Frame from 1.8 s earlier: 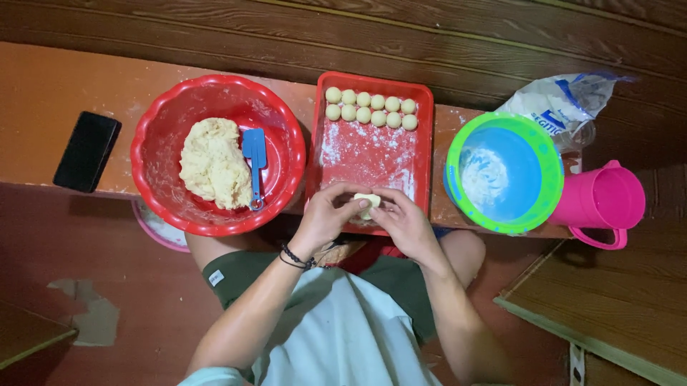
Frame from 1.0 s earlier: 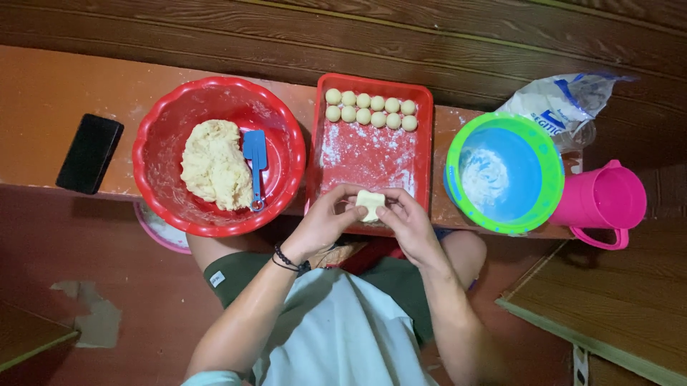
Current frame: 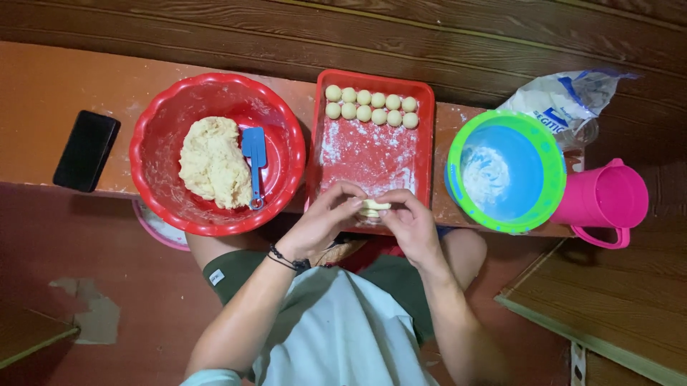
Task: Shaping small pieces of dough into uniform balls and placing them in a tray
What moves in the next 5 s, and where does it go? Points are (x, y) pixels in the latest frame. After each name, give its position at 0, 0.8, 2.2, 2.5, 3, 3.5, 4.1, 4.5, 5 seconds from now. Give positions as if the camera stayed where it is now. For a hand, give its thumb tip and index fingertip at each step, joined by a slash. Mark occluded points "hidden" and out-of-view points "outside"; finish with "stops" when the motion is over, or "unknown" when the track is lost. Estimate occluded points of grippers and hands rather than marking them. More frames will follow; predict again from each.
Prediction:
left hand: (361, 203)/(364, 193) (369, 211)/(367, 199) (360, 196)/(358, 182) (375, 213)/(369, 195) (374, 213)/(369, 200) stops
right hand: (376, 212)/(376, 200) (374, 214)/(375, 198) (390, 210)/(384, 194) (377, 210)/(381, 195) (378, 213)/(380, 198) (377, 214)/(378, 201) (373, 216)/(373, 198) (373, 215)/(374, 196) (369, 219)/(369, 202)

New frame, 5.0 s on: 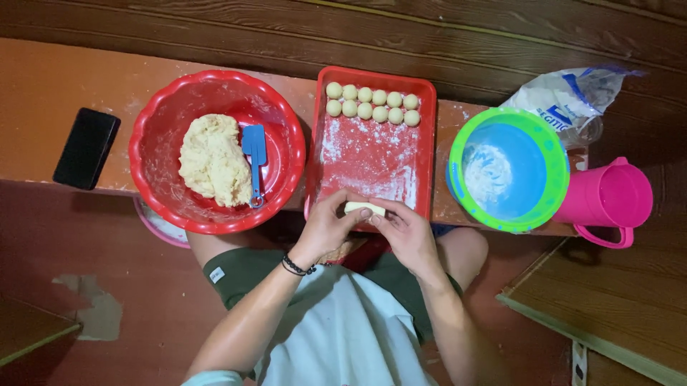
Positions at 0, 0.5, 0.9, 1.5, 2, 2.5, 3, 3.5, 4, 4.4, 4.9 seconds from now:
small piece of pale dough: (365, 208) (372, 208) (375, 204) (374, 201) (374, 185) (370, 201) (375, 208) (368, 210) (375, 210) stops
left hand: (371, 215)/(368, 202) (362, 212)/(362, 202) (359, 213)/(362, 200) (347, 207)/(349, 193) (370, 212)/(372, 190) (371, 209)/(367, 194) (372, 216)/(369, 201) (370, 216)/(370, 205) (374, 218)/(375, 203) (368, 213)/(376, 200) (372, 224)/(376, 202)
right hand: (370, 218)/(370, 201) (389, 210)/(389, 195) (394, 207)/(396, 193) (403, 203)/(403, 190) (371, 211)/(381, 185) (374, 213)/(380, 193) (384, 211)/(383, 193) (373, 222)/(378, 198) (379, 219)/(379, 198) (383, 217)/(384, 207) (379, 221)/(376, 207)

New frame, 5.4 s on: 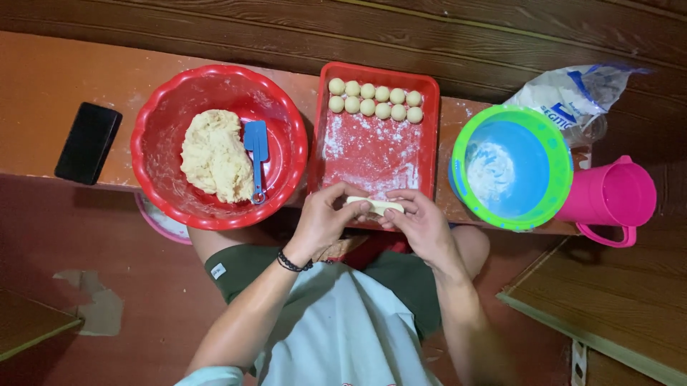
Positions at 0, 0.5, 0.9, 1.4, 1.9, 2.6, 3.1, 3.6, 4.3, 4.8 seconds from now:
small piece of pale dough: (376, 205) (376, 202) (375, 197) (384, 190) (368, 203) (366, 198) (371, 208) (375, 219) (370, 221) (369, 214)
left hand: (367, 206)/(367, 196) (352, 203)/(356, 188) (352, 201)/(352, 188) (370, 215)/(374, 190) (371, 212)/(369, 198) (368, 212)/(364, 200) (372, 222)/(369, 211) (373, 223)/(369, 212) (376, 221)/(368, 210) (373, 212)/(369, 199)
right hand: (388, 213)/(387, 195) (398, 208)/(398, 194) (401, 206)/(402, 193) (381, 203)/(392, 183) (374, 214)/(374, 195) (374, 213)/(375, 199) (377, 215)/(380, 205) (379, 216)/(379, 207) (377, 221)/(374, 210) (379, 212)/(377, 201)

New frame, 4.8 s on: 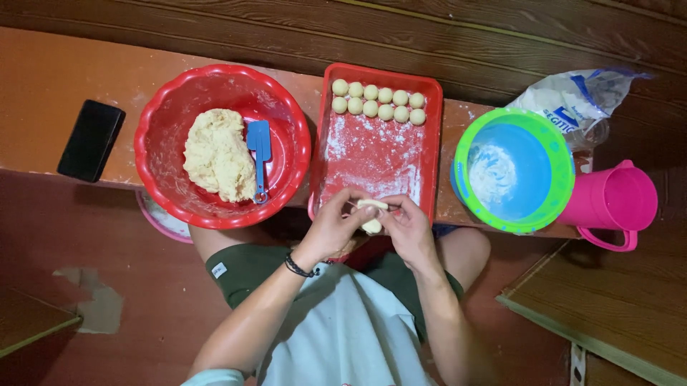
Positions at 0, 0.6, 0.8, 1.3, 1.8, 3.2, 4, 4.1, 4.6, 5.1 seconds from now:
left hand: (375, 213)/(371, 200) (371, 219)/(368, 209) (361, 220)/(364, 207) (372, 216)/(368, 201) (369, 216)/(366, 200) (371, 217)/(369, 206) (369, 213)/(370, 199) (369, 215)/(370, 201) (371, 213)/(369, 203) (368, 208)/(370, 200)
right hand: (380, 212)/(379, 202) (375, 218)/(374, 203) (368, 222)/(369, 200) (376, 215)/(377, 200) stops

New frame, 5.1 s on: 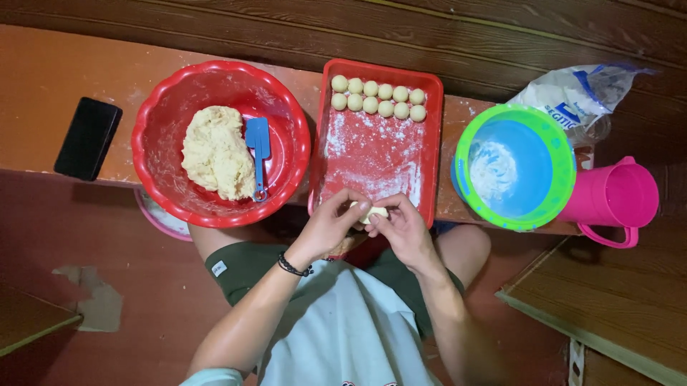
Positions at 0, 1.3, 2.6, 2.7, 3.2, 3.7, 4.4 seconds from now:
small piece of pale dough: (370, 213) (374, 203) (385, 221) (386, 220) (380, 219) (384, 216) (382, 208)
left hand: (367, 207)/(368, 199) (366, 210)/(363, 197) (388, 238)/(385, 226) (388, 236)/(387, 237) (383, 231)/(381, 239) (371, 228)/(371, 237) (374, 222)/(384, 214)
right hand: (374, 217)/(375, 203) (388, 208)/(388, 196) (387, 225)/(384, 210) (389, 220)/(387, 201) (383, 225)/(385, 205) (408, 207)/(410, 196) (386, 207)/(390, 198)

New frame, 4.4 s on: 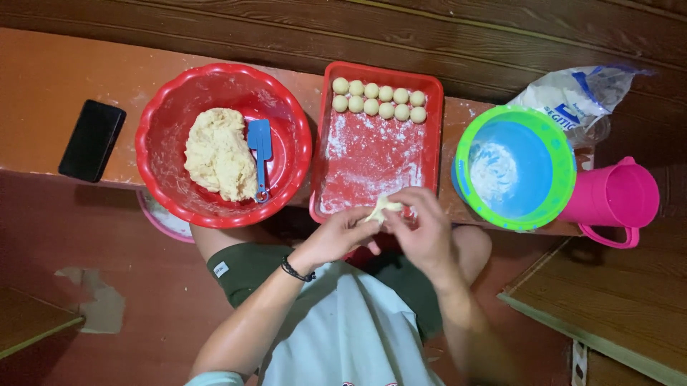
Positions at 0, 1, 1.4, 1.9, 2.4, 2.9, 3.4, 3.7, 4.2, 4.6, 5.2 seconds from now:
small piece of pale dough: (382, 208) (371, 205) (372, 205) (326, 207) (334, 205) (342, 203) (349, 201) (371, 213) (373, 203) (374, 196) (375, 185)
left hand: (374, 222)/(384, 214) (377, 214)/(383, 219) (370, 209)/(382, 210) (320, 170)/(336, 200) (302, 165)/(349, 145) (380, 204)/(391, 180) (349, 170)/(363, 166) (375, 214)/(376, 153) (336, 159)/(392, 132) (440, 218)/(443, 172) (369, 163)/(385, 169)
right hand: (386, 207)/(390, 198) (379, 211)/(374, 196) (383, 214)/(381, 190) (333, 236)/(331, 220) (312, 254)/(311, 183) (400, 168)/(377, 140) (442, 156)/(424, 136) (390, 181)/(412, 136) (334, 260)/(356, 173) (465, 156)/(476, 120) (469, 154)/(457, 138)

